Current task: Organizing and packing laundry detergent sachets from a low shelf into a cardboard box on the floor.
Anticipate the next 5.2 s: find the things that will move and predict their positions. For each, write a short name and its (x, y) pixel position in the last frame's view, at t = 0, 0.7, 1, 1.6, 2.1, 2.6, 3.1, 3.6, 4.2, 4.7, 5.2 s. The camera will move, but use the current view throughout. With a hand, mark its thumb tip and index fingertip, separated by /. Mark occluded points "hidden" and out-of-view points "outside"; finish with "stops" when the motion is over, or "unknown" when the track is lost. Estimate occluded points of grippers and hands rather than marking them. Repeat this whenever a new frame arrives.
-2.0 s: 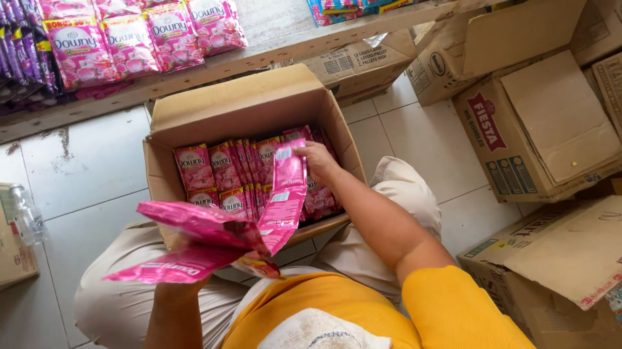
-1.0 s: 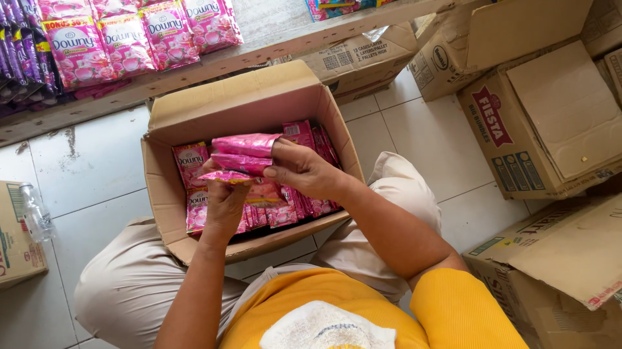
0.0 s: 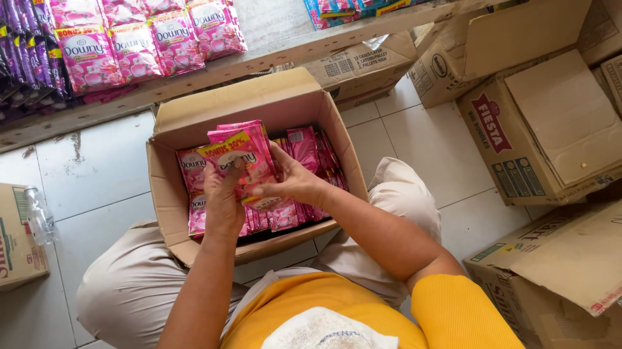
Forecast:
bundle of pink Downy sachets: (241, 165) (244, 170) (220, 179) (225, 179) (244, 169) (243, 177) (228, 156) (257, 153) (316, 99) (291, 14) (263, 26)
short strip of pink Downy sachets: hidden (303, 149) (294, 178) (289, 162) (266, 116) hidden hidden hidden hidden hidden hidden
left hand: (240, 162)/(229, 148) (250, 188)/(244, 170) (224, 199)/(220, 183) (232, 187)/(227, 174) (254, 176)/(246, 159) (250, 181)/(243, 159) (203, 147)/(212, 132) (226, 137)/(244, 125) (286, 96)/(281, 79) (264, 2)/outside unknown
right hand: (261, 185)/(260, 144) (256, 167)/(245, 141) (301, 143)/(309, 145) (303, 148)/(300, 150) (287, 143)/(276, 130) (259, 168)/(260, 137) (276, 210)/(273, 161) (286, 212)/(289, 167) (324, 155)/(324, 128) (295, 51)/(307, 16) (269, 44)/(271, 20)

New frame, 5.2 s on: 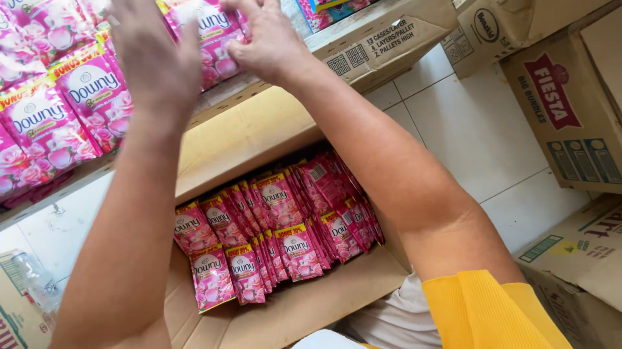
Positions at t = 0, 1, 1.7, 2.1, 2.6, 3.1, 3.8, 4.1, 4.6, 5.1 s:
bundle of pink Downy sachets: (206, 34) (188, 94) stops
long strip of pink Downy sachets: (211, 277) (211, 277) (213, 262) (237, 259) (255, 272) (247, 319) (275, 343) (220, 326) (224, 314) (231, 322)
right hand: (231, 42)/outside (267, 235)/(263, 210) (280, 271)/(279, 258) (281, 242)/(278, 223) (275, 273)/(257, 248) (261, 277)/(248, 260) outside (300, 327)/(279, 314) (272, 266)/(260, 243) (269, 258)/(273, 247)

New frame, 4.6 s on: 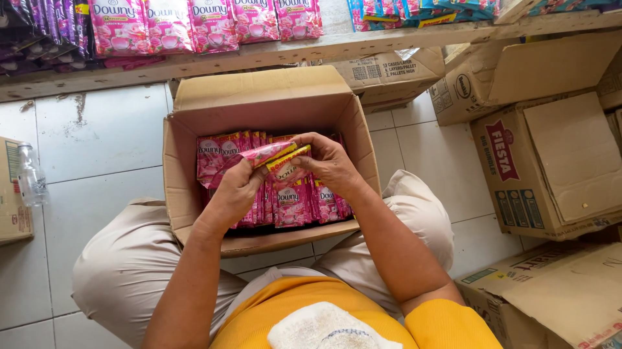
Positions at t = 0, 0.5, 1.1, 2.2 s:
long strip of pink Downy sachets: (267, 163) (277, 158) (273, 177) (269, 165)
left hand: (266, 169)/(273, 155) (283, 166)/(269, 152) (197, 160)/(211, 168) (273, 197)/(272, 184)
right hand: (296, 158)/(291, 142) (296, 151)/(301, 145) (306, 177)/(307, 166) (337, 162)/(332, 152)

